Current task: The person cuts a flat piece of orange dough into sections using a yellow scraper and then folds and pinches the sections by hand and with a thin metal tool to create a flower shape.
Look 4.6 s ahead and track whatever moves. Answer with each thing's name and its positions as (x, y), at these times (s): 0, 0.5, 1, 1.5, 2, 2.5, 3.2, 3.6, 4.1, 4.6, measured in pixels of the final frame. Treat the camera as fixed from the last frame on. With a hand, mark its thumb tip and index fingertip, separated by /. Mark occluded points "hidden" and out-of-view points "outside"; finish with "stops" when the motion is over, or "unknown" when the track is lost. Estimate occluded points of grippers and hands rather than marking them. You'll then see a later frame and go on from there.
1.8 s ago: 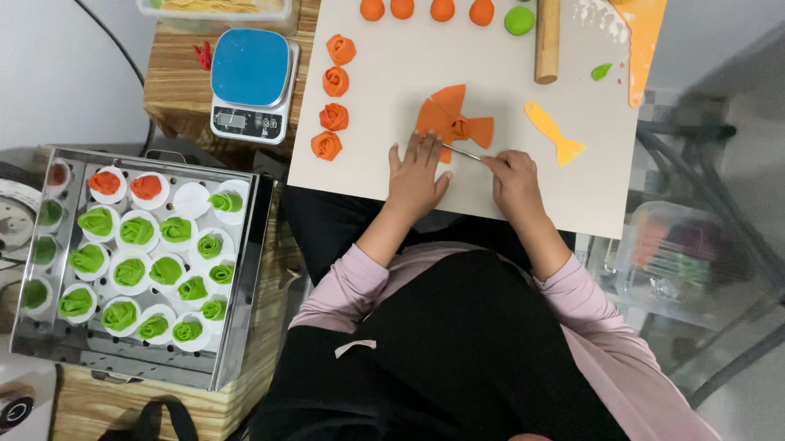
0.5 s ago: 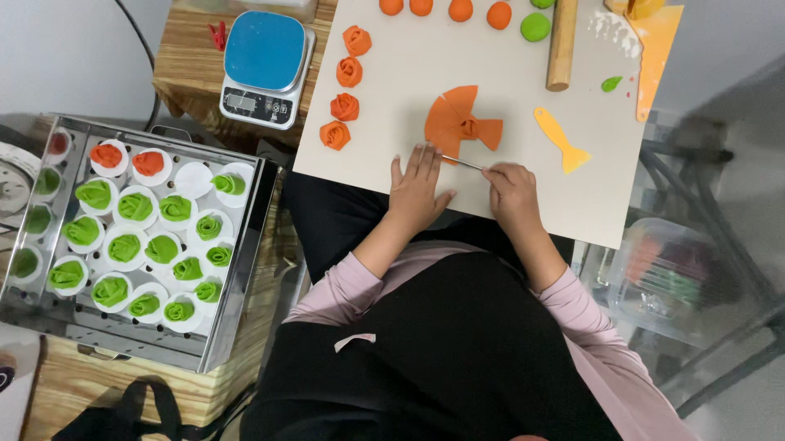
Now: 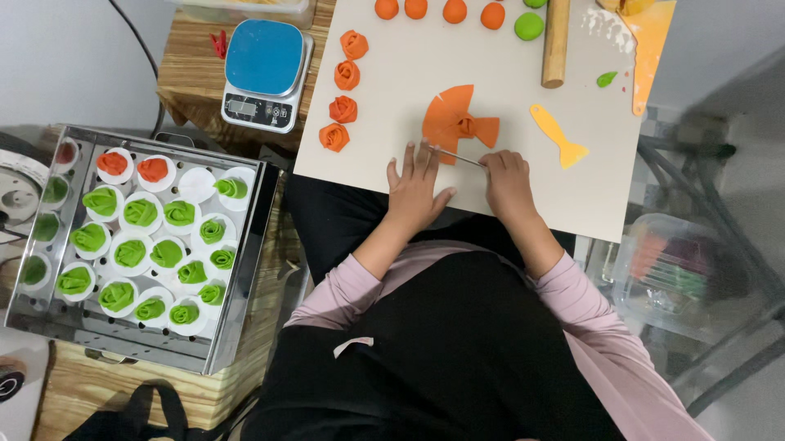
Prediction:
thin metal rod: (467, 159) (454, 161) (456, 169) (536, 98) (550, 102) stops
left hand: (455, 192)/(436, 149) (448, 190)/(426, 149) (439, 185)/(425, 154) (446, 167)/(443, 165) (434, 156)/(434, 154) (441, 138)/(439, 135) (447, 123)/(448, 123) (450, 121)/(453, 115) stops
right hand: (491, 168)/(482, 163) (472, 168)/(465, 168) (474, 170)/(470, 171) (534, 127)/(535, 112) (451, 155)/(457, 162) (467, 138)/(468, 142) (476, 137)/(475, 130) (478, 133)/(479, 128) (464, 133)/(463, 130) (473, 128)/(475, 125)

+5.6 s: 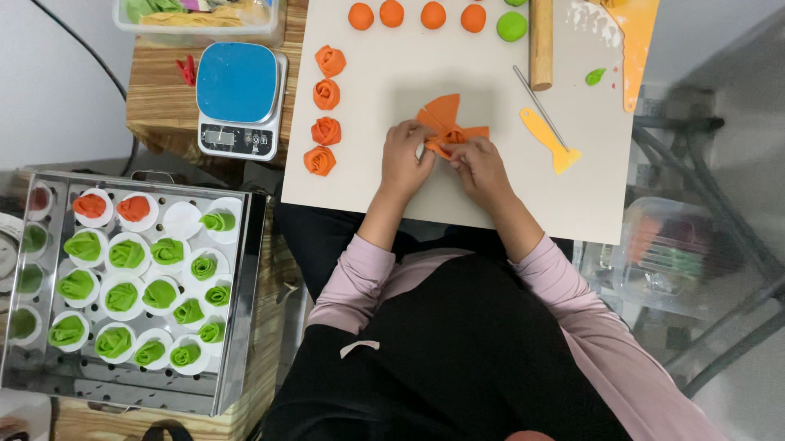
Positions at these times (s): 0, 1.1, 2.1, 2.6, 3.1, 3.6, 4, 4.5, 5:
left hand: (431, 147)/(434, 137) (434, 151)/(430, 135) (457, 159)/(444, 141) (434, 130)/(435, 130) (439, 128)/(445, 122) (442, 141)/(449, 121) (451, 154)/(452, 121) (451, 151)/(450, 130) (449, 154)/(443, 134)
right hand: (449, 158)/(453, 158) (467, 145)/(468, 144) (465, 149)/(466, 145) (457, 155)/(455, 150) (455, 152)/(453, 147) (461, 152)/(463, 146) (461, 151)/(459, 146) (464, 150)/(466, 147) (467, 149)/(469, 144)

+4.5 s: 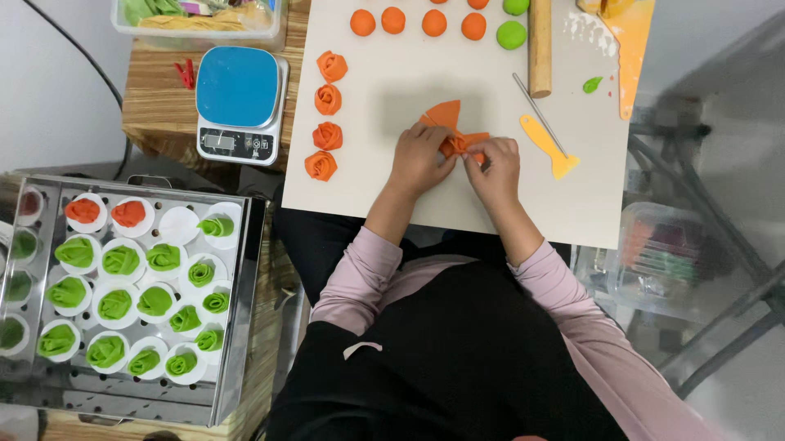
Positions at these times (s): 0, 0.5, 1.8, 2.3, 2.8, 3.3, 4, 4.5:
left hand: (455, 157)/(453, 136) (452, 159)/(446, 139) (439, 150)/(440, 140) (437, 159)/(436, 150) (435, 153)/(433, 146) (440, 157)/(434, 156) (439, 159)/(431, 138) (454, 179)/(455, 146)

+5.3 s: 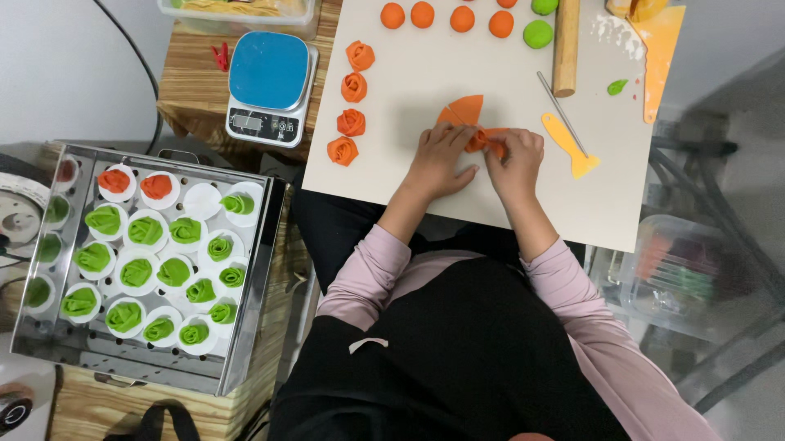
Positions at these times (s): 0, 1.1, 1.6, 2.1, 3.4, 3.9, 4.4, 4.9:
thin metal rod: (563, 114) (563, 114) (563, 114) (563, 114) (566, 108) (565, 108) (567, 102) (495, 146)
small yellow scraper: (569, 146) (569, 146) (569, 146) (569, 146) (566, 125) (580, 126) (583, 139) (595, 138)
left hand: (475, 171)/(475, 132) (473, 163)/(471, 125) (458, 142)/(450, 114) (450, 138)/(446, 114) (450, 136)/(449, 119) (452, 135)/(450, 118) (451, 136)/(449, 119) (493, 172)/(473, 127)
right hand: (489, 149)/(491, 141) (489, 146)/(494, 143) (514, 138)/(514, 123) (515, 134)/(511, 123) (578, 126)/(588, 115) (587, 121)/(588, 121) (602, 113)/(601, 107) (520, 118)/(518, 120)

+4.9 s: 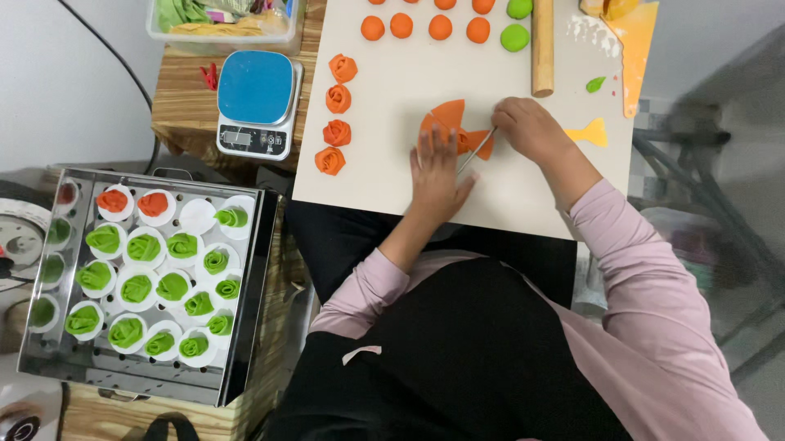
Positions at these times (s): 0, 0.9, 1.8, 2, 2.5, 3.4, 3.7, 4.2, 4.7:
thin metal rod: (478, 148) (485, 143) (492, 143) (494, 146) (494, 153) (501, 161) (511, 168) (528, 110) (533, 97)
left hand: (476, 175)/(453, 131) (498, 205)/(467, 163) (495, 214)/(476, 170) (494, 215)/(476, 172) (498, 211)/(467, 160) (494, 220)/(481, 175) (490, 223)/(486, 184) (482, 207)/(458, 160) (480, 204)/(458, 160)
right hand: (500, 120)/(499, 122) (512, 137)/(489, 123) (509, 148)/(496, 133) (511, 149)/(500, 137) (505, 170)/(494, 134) (504, 178)/(504, 159) (506, 165)/(508, 164) (538, 120)/(537, 115) (499, 133)/(500, 131)

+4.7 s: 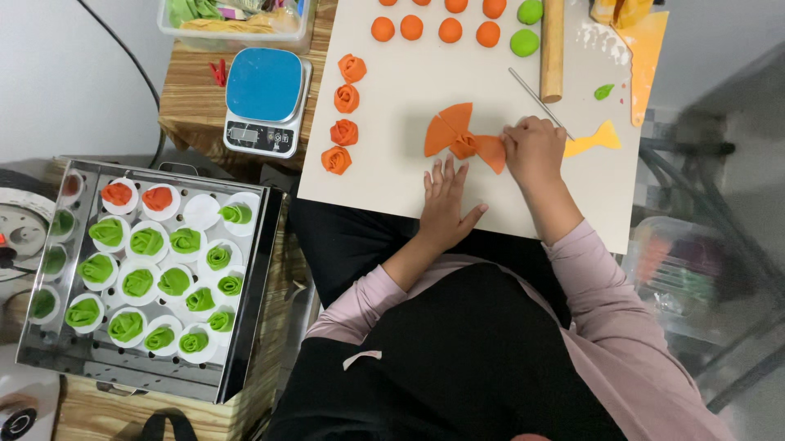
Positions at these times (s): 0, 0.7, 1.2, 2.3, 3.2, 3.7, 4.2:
left hand: (487, 208)/(465, 164) (464, 172)/(465, 162) (471, 163)/(465, 159) (466, 157)/(465, 155) stops
right hand: (506, 138)/(507, 136) (495, 133)/(494, 135) (482, 129)/(483, 127) (476, 125)/(479, 116) (484, 120)/(474, 115) (485, 122)/(475, 118) (491, 149)/(485, 142)

